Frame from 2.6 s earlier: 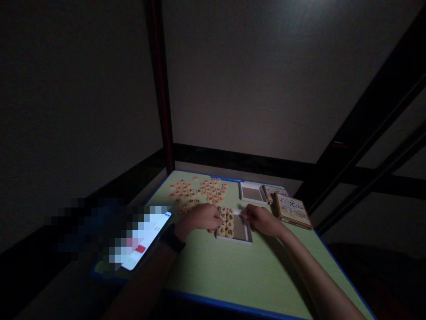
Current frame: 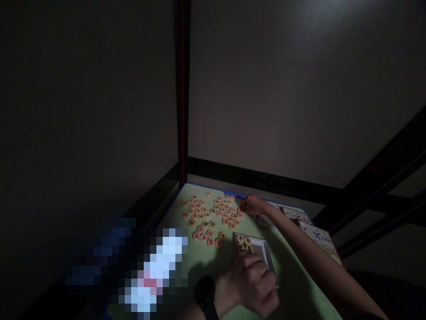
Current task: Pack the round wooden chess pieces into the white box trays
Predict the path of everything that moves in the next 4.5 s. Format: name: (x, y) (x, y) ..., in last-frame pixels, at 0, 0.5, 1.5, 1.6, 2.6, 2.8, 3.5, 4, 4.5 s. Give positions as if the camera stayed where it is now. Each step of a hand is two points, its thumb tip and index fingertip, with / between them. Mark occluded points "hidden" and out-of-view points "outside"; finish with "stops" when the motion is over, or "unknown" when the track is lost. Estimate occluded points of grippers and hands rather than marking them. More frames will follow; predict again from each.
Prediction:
round wooden chess piece with red character: hidden hidden hidden hidden hidden hidden (258, 233) (264, 240) (259, 238)
left hand: (271, 287)/(265, 285) (271, 286)/(266, 286) (272, 287)/(268, 287) (272, 287)/(268, 286) (273, 283)/(266, 281) (265, 267)/(263, 271) (257, 230)/(252, 236) (255, 234)/(253, 230) (259, 239)/(253, 232)
right hand: (244, 210)/(241, 213) (243, 216)/(239, 219) (241, 212)/(235, 207) (243, 212)/(237, 208) (231, 198)/(231, 199) (237, 201)/(234, 202) (258, 239)/(253, 230) (262, 247)/(258, 236) (259, 244)/(254, 233)

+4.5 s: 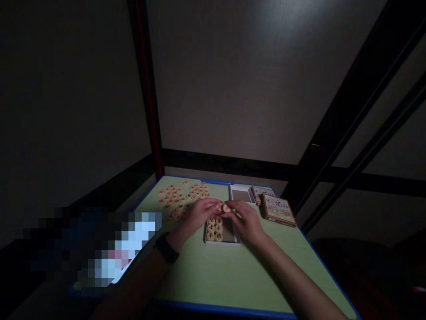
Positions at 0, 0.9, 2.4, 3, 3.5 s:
left hand: (223, 207)/(222, 205) (224, 208)/(226, 205) (223, 209)/(226, 205) (224, 211)/(224, 208) (215, 209)/(209, 197)
right hand: (225, 213)/(222, 206) (227, 217)/(225, 215) (222, 218)/(225, 214) (223, 217)/(225, 215) (225, 214)/(227, 212)

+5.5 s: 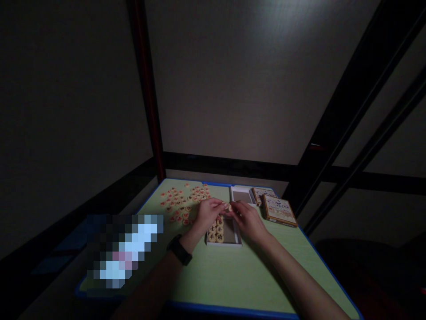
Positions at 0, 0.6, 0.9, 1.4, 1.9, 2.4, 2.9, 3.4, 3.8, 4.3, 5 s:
round wooden chess piece with red character: (228, 207) (228, 215) (226, 208) (226, 213) (226, 217) stops
left hand: (229, 204)/(224, 205) (223, 201)/(222, 201) (226, 205)/(227, 208) (211, 203)/(211, 209) (213, 206)/(213, 212) (212, 204)/(211, 211) (212, 205)/(211, 211) (212, 205)/(211, 211) (212, 209)/(214, 207) (219, 218)/(226, 218) (213, 210)/(218, 209)
right hand: (229, 211)/(227, 207) (227, 219)/(229, 217) (227, 211)/(224, 208) (225, 219)/(225, 221) (226, 220)/(224, 217) (228, 220)/(224, 218) (227, 219)/(224, 218) (231, 218)/(225, 211) (247, 209)/(237, 203) (226, 194)/(222, 196) (187, 186)/(185, 189)

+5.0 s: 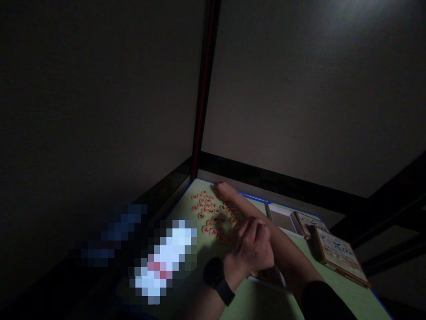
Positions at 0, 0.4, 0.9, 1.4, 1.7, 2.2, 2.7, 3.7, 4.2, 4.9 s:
round wooden chess piece with red character: hidden hidden hidden hidden hidden hidden hidden (283, 242) (275, 250) hidden
left hand: (261, 239)/(269, 240) (261, 239)/(269, 239) (259, 240)/(267, 241) (245, 214)/(246, 210) (276, 240)/(275, 240) (284, 245)/(270, 235) (283, 246)/(270, 236) (267, 223)/(260, 218) stops
right hand: (217, 192)/(214, 193) (209, 197)/(205, 198) (205, 198)/(203, 196) (246, 212)/(245, 206) (274, 248)/(273, 240) (276, 249)/(271, 238) (276, 248)/(270, 240) (280, 242)/(274, 232) (277, 250)/(272, 253) (276, 248)/(269, 248)

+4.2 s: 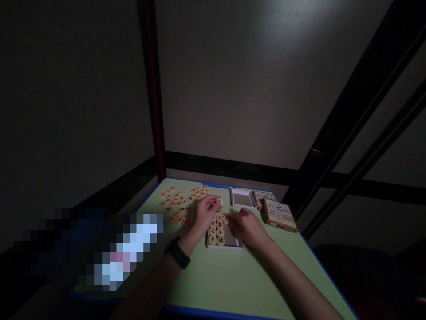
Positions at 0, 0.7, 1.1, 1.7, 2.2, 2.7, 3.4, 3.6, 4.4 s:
round wooden chess piece with red character: (219, 203) (220, 202) (227, 211) (233, 217) (232, 220) (231, 220) hidden hidden hidden
left hand: (224, 200)/(220, 199) (225, 203)/(222, 200) (230, 209)/(228, 207) (222, 206)/(222, 200) (217, 205)/(220, 199) (219, 206)/(221, 203) stops
right hand: (235, 222)/(232, 226) (236, 221)/(230, 223) (232, 216)/(226, 208) (235, 219)/(231, 215) (234, 225)/(227, 216) (234, 224)/(225, 216) (228, 223)/(222, 216) (226, 222)/(221, 217) (236, 218)/(229, 211)

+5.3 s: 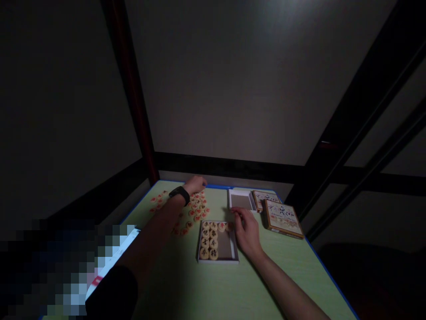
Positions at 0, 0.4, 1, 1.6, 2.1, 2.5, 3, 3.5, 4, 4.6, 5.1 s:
round wooden chess piece with red character: hidden hidden hidden hidden hidden hidden (226, 212) (227, 218) (226, 233) (232, 215) (225, 234)
round wooden chess piece with red character: hidden hidden hidden hidden hidden hidden hidden (218, 211) (211, 205) (219, 212) (215, 208)
left hand: (203, 189)/(208, 187) (204, 190)/(208, 190) (203, 189)/(207, 191) (201, 184)/(205, 185) (194, 197)/(199, 198) (195, 194)/(201, 193) (227, 218)/(228, 213) (224, 215)/(222, 209) (213, 209)/(214, 199) (219, 216)/(224, 211) (216, 212)/(218, 203)
right hand: (237, 214)/(230, 212) (235, 215)/(228, 214) (235, 215)/(228, 214) (234, 216)/(227, 215) (235, 216)/(227, 214) (235, 215)/(228, 213) (227, 220)/(223, 212) (226, 221)/(224, 216) (228, 233)/(221, 229) (229, 219)/(227, 213) (229, 237)/(220, 229)

